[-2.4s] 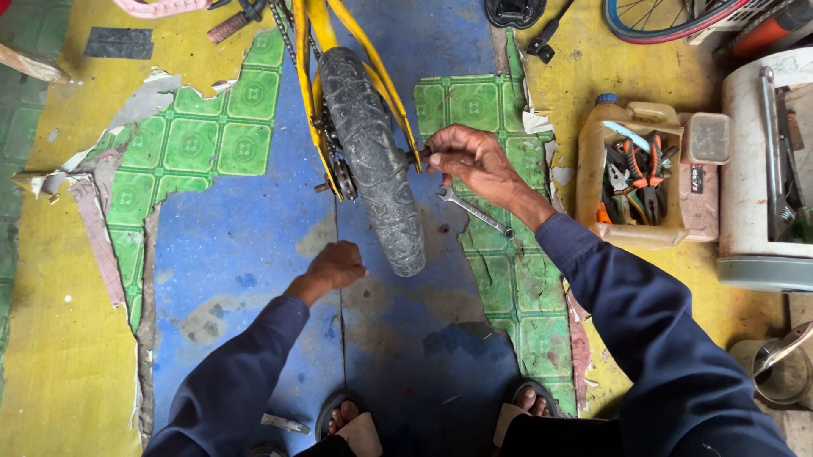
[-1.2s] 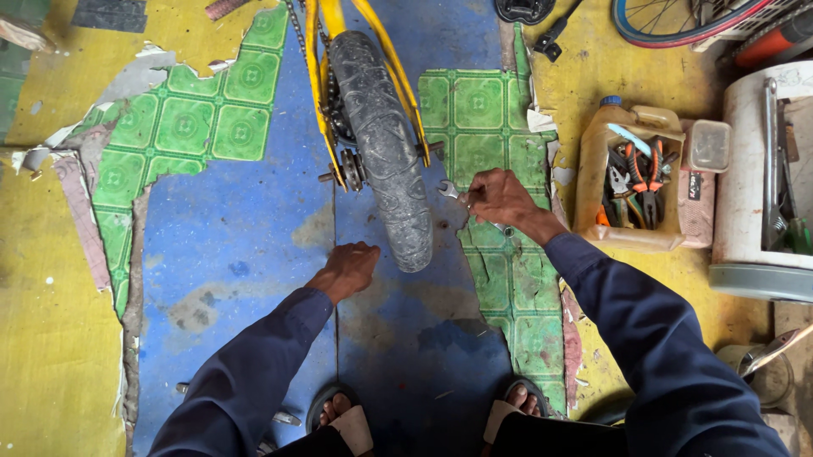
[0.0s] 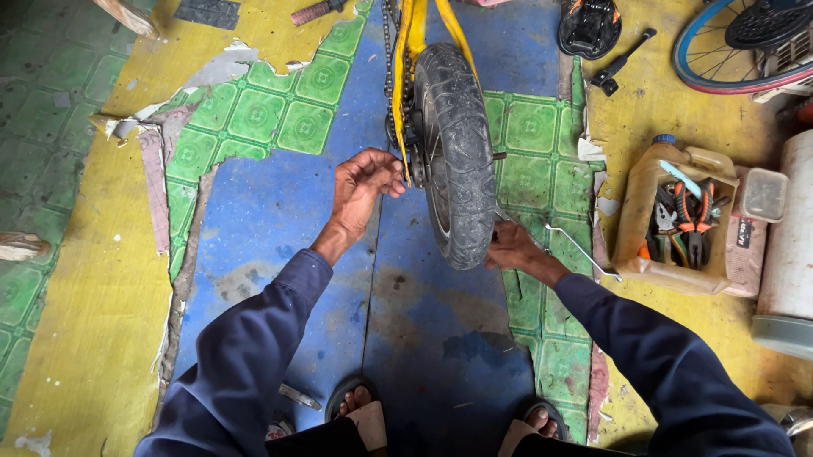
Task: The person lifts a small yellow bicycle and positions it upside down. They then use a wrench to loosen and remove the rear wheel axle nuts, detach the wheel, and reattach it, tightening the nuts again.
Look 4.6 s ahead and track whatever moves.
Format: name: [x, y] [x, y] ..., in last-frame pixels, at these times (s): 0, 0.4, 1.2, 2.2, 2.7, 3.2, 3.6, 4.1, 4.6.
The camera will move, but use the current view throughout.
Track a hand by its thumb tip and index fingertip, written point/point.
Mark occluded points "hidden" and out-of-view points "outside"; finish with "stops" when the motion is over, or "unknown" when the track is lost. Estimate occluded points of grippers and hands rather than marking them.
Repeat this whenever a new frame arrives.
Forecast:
small dark square axle washer: hidden hidden hidden [404, 168] [414, 232] [422, 282] stops
left hand: [399, 160]/[401, 161] [395, 157]/[399, 158] [405, 157]/[408, 153] [399, 154]/[401, 153] [401, 229]/[399, 226] [383, 169]/[393, 170] [386, 109]/[397, 96] [387, 106]/[398, 107] [406, 118]/[401, 131]
right hand: [469, 240]/[473, 238] [492, 180]/[486, 169] [491, 183]/[496, 154] [490, 192]/[500, 169] [467, 261]/[493, 214] [497, 237]/[490, 216] [473, 249]/[487, 217] [478, 294]/[478, 219] [458, 271]/[464, 223]

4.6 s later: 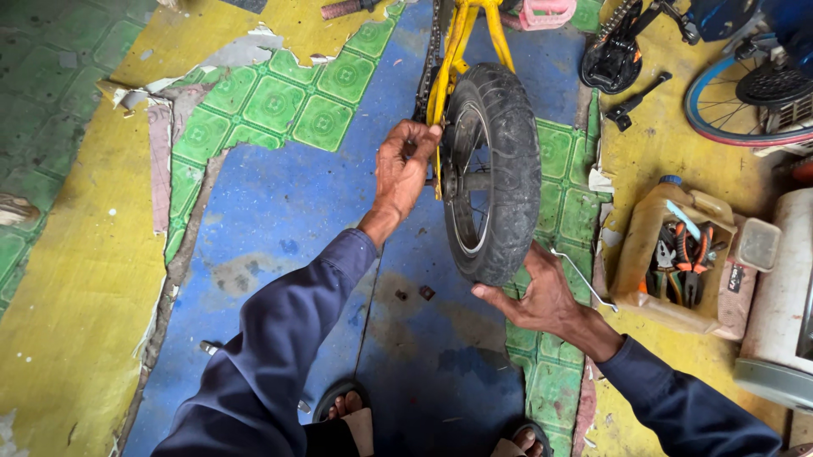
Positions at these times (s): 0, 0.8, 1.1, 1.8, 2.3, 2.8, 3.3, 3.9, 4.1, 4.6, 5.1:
left hand: [438, 130]/[431, 142] [444, 203]/[453, 158] [445, 203]/[454, 158] [447, 200]/[451, 153] [432, 195]/[426, 152] [432, 190]/[424, 173] [437, 189]/[427, 175] [450, 197]/[441, 172] stops
right hand: [476, 288]/[488, 241] [477, 284]/[488, 244] [477, 284]/[486, 244] [476, 285]/[487, 246] [474, 287]/[487, 238] [471, 290]/[477, 253] [485, 278]/[497, 236] [492, 272]/[501, 240] [493, 272]/[503, 238] [494, 269]/[503, 238] [488, 276]/[500, 238]

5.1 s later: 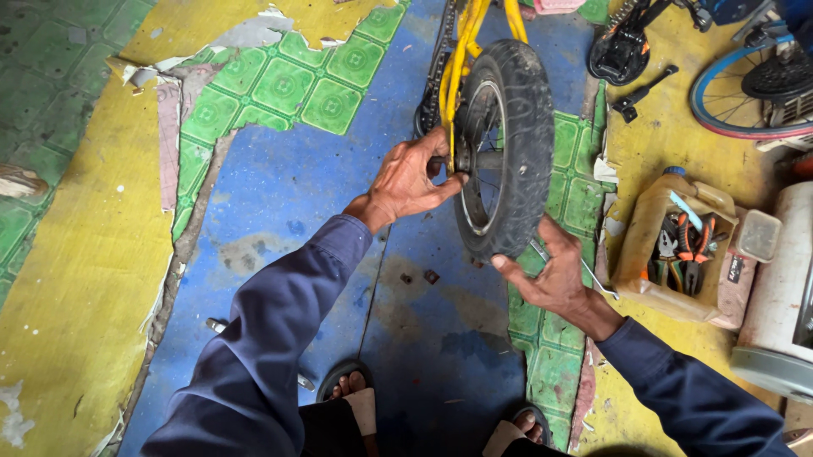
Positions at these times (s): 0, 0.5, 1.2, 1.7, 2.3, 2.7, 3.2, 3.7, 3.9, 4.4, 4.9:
small bicycle wheel with black tire: [503, 152] [496, 155] [496, 152] [464, 154] [446, 153] [442, 155] [435, 152] [430, 153] [435, 154] [474, 160] [509, 154]
left hand: [459, 179]/[450, 152] [452, 188]/[439, 153] [445, 189]/[438, 152] [412, 182]/[418, 165] [443, 185]/[444, 170] [436, 196]/[431, 182] [426, 203]/[428, 198] [433, 200]/[431, 195] [444, 196]/[439, 184] [451, 165]/[447, 164] [476, 196]/[472, 178]
right hand: [497, 254]/[510, 217] [507, 250]/[499, 225] [496, 253]/[506, 214] [468, 267]/[490, 225] [464, 273]/[486, 228] [474, 275]/[495, 229] [472, 267]/[484, 229] [472, 258]/[474, 225] [482, 249]/[476, 219] [522, 218]/[507, 198] [506, 207]/[544, 187]

